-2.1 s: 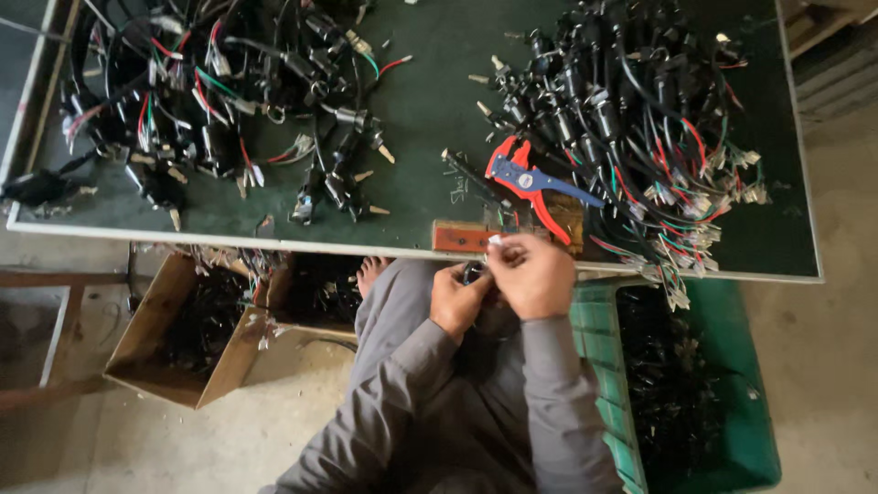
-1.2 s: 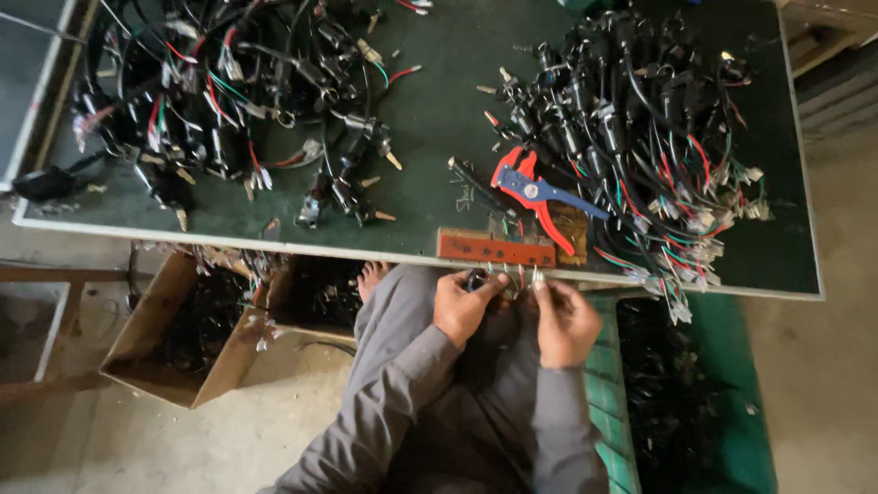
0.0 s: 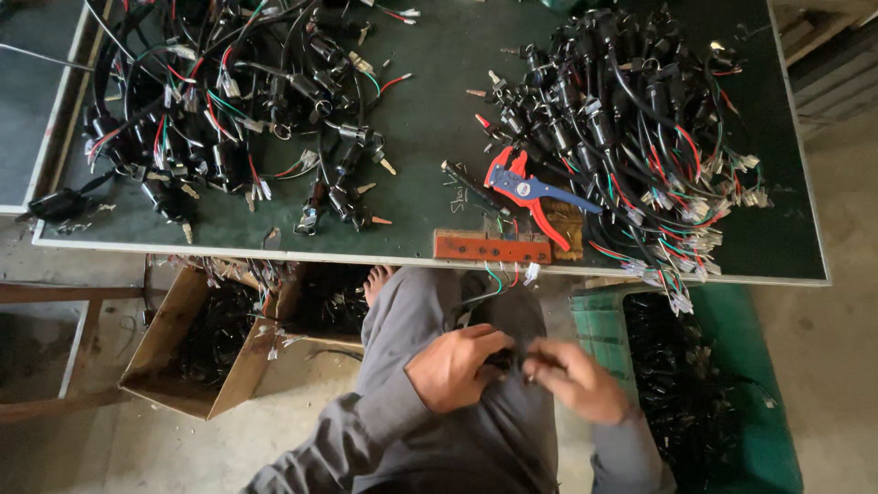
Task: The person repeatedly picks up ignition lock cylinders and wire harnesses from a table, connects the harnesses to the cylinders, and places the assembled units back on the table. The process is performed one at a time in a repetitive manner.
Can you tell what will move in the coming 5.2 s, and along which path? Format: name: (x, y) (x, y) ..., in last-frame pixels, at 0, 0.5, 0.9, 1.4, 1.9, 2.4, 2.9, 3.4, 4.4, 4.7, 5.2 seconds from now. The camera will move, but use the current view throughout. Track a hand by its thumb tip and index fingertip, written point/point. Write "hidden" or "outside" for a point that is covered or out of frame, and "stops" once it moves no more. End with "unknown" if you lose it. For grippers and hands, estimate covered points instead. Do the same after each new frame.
black ignition lock with wire harness: (497, 360) (494, 372) (489, 349) (510, 365) (522, 350) hidden hidden hidden hidden hidden hidden
black ignition lock with wire harness: (344, 204) (344, 204) (344, 204) (344, 204) (344, 204) (344, 204) (340, 195) (321, 196) (463, 335) (463, 334) (453, 344)
left hand: (497, 379)/(513, 345) (482, 387)/(504, 365) (497, 366)/(520, 331) (507, 379)/(528, 343) (537, 371)/(531, 330) (430, 281)/(447, 262) (366, 196)/(328, 184) (338, 200)/(301, 180) (497, 340)/(493, 314) (500, 345)/(493, 328) (491, 346)/(496, 328)
right hand: (534, 361)/(533, 348) (539, 406)/(544, 396) (551, 364)/(555, 352) (542, 371)/(542, 360) (552, 344)/(535, 355) (700, 150)/(705, 133) (733, 156)/(738, 145) (688, 211)/(688, 221) (519, 355)/(496, 351) (516, 366)/(516, 337) (526, 355)/(505, 351)

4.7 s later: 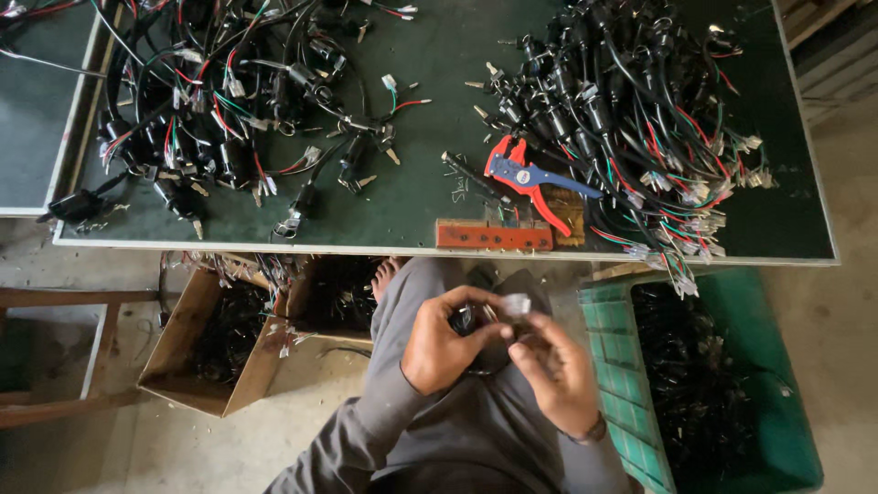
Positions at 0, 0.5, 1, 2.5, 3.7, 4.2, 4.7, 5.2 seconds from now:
black ignition lock with wire harness: (468, 320) (458, 331) (467, 335) (464, 279) (474, 281) (474, 281) (472, 282) (508, 360)
left hand: (503, 328)/(496, 313) (494, 331)/(499, 313) (508, 334)/(505, 326) (490, 268)/(493, 273) (500, 274)/(501, 285) (502, 269)/(503, 282) (497, 262)/(495, 270) (515, 370)/(522, 329)
right hand: (520, 351)/(520, 323) (531, 341)/(510, 338) (518, 354)/(518, 339) (506, 266)/(513, 271) (511, 254)/(522, 250) (536, 267)/(542, 265) (505, 291)/(501, 288) (520, 299)/(522, 290)

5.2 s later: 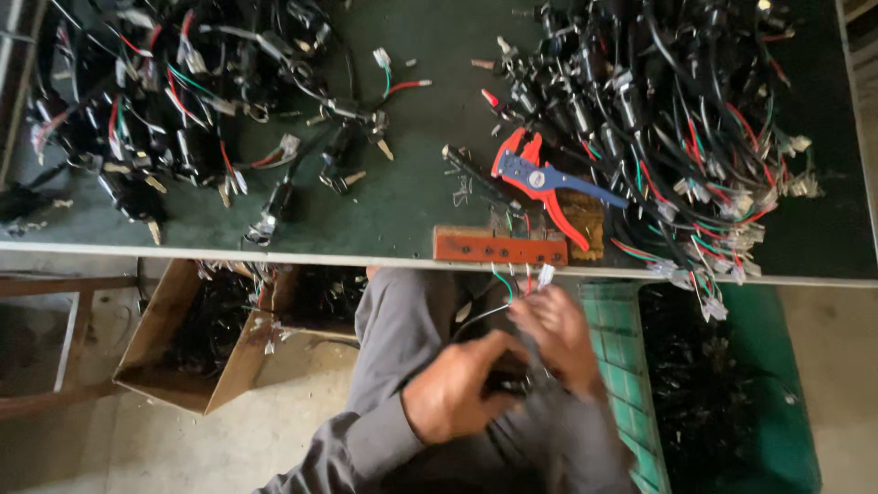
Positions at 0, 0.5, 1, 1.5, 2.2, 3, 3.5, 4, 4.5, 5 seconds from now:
black ignition lock with wire harness: (276, 204) (276, 204) (276, 204) (276, 204) (276, 204) (276, 204) (268, 202) (418, 355) (441, 346) (441, 363)
left hand: (515, 404)/(524, 357) (515, 395)/(519, 355) (515, 405)/(520, 370) (523, 411)/(529, 370) (508, 392)/(522, 353) (452, 441)/(480, 393) (293, 234)/(283, 200) (406, 354)/(411, 327) (480, 364)/(471, 336) (482, 364)/(480, 355)
right hand: (520, 307)/(523, 295) (539, 381)/(545, 367) (528, 384)/(527, 363) (608, 361)/(601, 361) (531, 383)/(538, 373) (560, 330)/(555, 321) (620, 289)/(611, 297) (536, 364)/(525, 340) (527, 369)/(504, 369) (492, 385)/(492, 401)

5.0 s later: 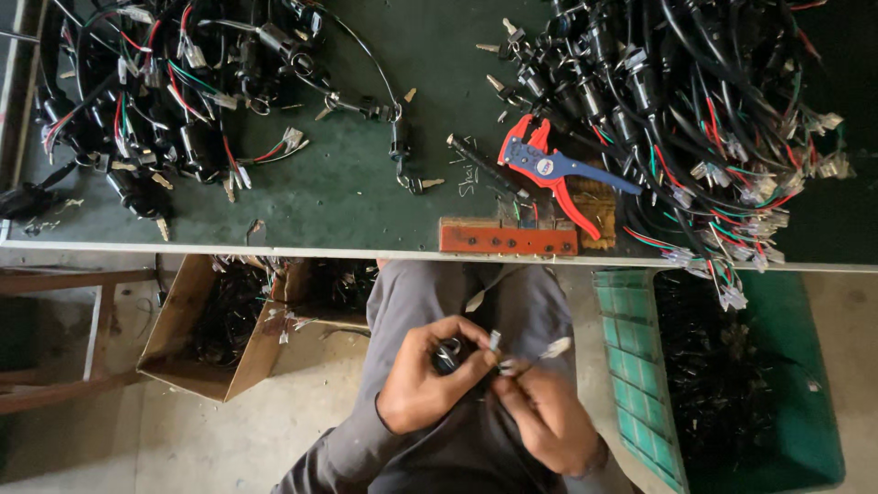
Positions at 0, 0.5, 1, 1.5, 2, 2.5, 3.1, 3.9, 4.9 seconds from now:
black ignition lock with wire harness: (447, 355) (427, 383) (441, 364) (458, 357) (459, 307) (460, 284) (465, 282) stops
left hand: (488, 357)/(486, 347) (465, 393)/(458, 384) (487, 359)/(493, 348) (504, 358)/(502, 351) (497, 303)/(503, 303) (498, 275)/(496, 277) (506, 271)/(506, 279) (514, 275)/(507, 290) (511, 274)/(507, 286)
right hand: (500, 377)/(501, 393) (531, 365)/(524, 361) (514, 372)/(508, 360) (515, 366)/(510, 362) (527, 298)/(529, 305) (520, 278)/(533, 284) (533, 273)/(536, 266) (542, 278)/(542, 277) (555, 278)/(561, 266)

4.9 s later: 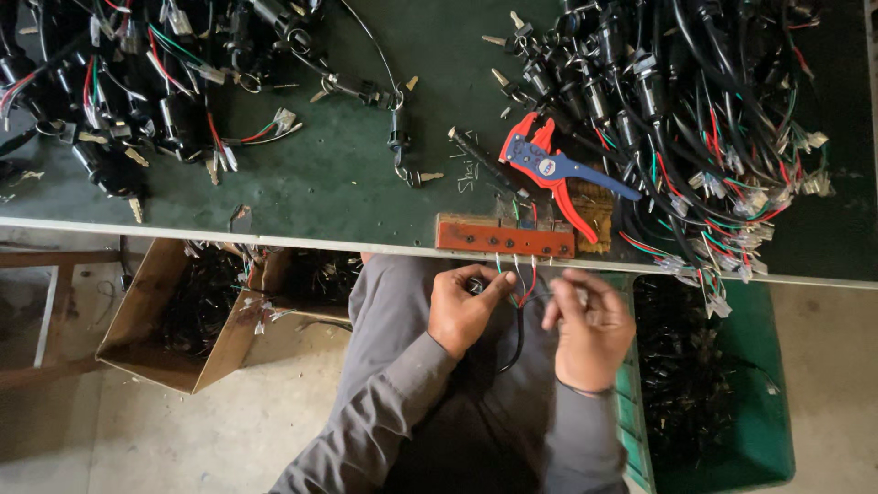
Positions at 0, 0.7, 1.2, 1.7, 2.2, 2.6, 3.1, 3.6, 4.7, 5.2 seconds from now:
black ignition lock with wire harness: (475, 285) (474, 284) (496, 362) (512, 362) (516, 368) (521, 368) (513, 382) (512, 377) (522, 375) (508, 360)
left hand: (510, 276)/(506, 288) (513, 275)/(506, 289) (516, 372)/(543, 335) (526, 395)/(534, 345) (530, 396)/(532, 363) (535, 399)/(546, 358) (533, 414)/(540, 372) (528, 412)/(538, 367) (550, 404)/(549, 361) (522, 382)/(531, 345)
right hand: (557, 283)/(563, 270) (551, 288)/(537, 290) (519, 278)/(510, 283) (548, 366)/(537, 364) (554, 390)/(552, 358) (578, 336)/(563, 317) (524, 273)/(528, 271) (524, 274)/(523, 274) (566, 385)/(578, 371) (606, 391)/(614, 379)

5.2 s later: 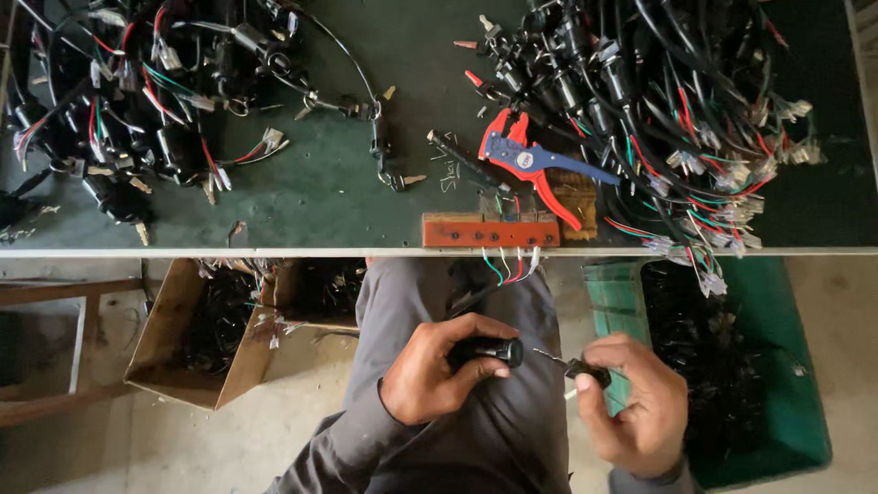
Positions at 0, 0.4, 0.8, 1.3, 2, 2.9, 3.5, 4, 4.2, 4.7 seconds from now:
black ignition lock with wire harness: (488, 351) (493, 360) (497, 369) (520, 381) (525, 371) (519, 379) hidden hidden hidden hidden
black ignition lock with wire harness: (379, 137) (379, 137) (379, 137) (379, 137) (379, 137) (379, 137) (379, 137) (389, 123) (393, 124) (447, 256)
left hand: (503, 372)/(510, 336) (502, 381)/(512, 341) (509, 385)/(520, 352) (529, 400)/(540, 370) (517, 399)/(531, 364) (522, 380)/(515, 359) (499, 376)/(522, 343) (404, 152)/(378, 111) (405, 128)/(381, 94) (459, 264)/(455, 227)
right hand: (587, 378)/(594, 366) (571, 382)/(573, 382) (574, 384)/(573, 386) (560, 382)/(562, 382) (557, 365)/(554, 378) (547, 354)/(535, 398) (711, 232)/(708, 239) (585, 287)/(579, 291) (455, 377)/(448, 379) (610, 335)/(596, 297)

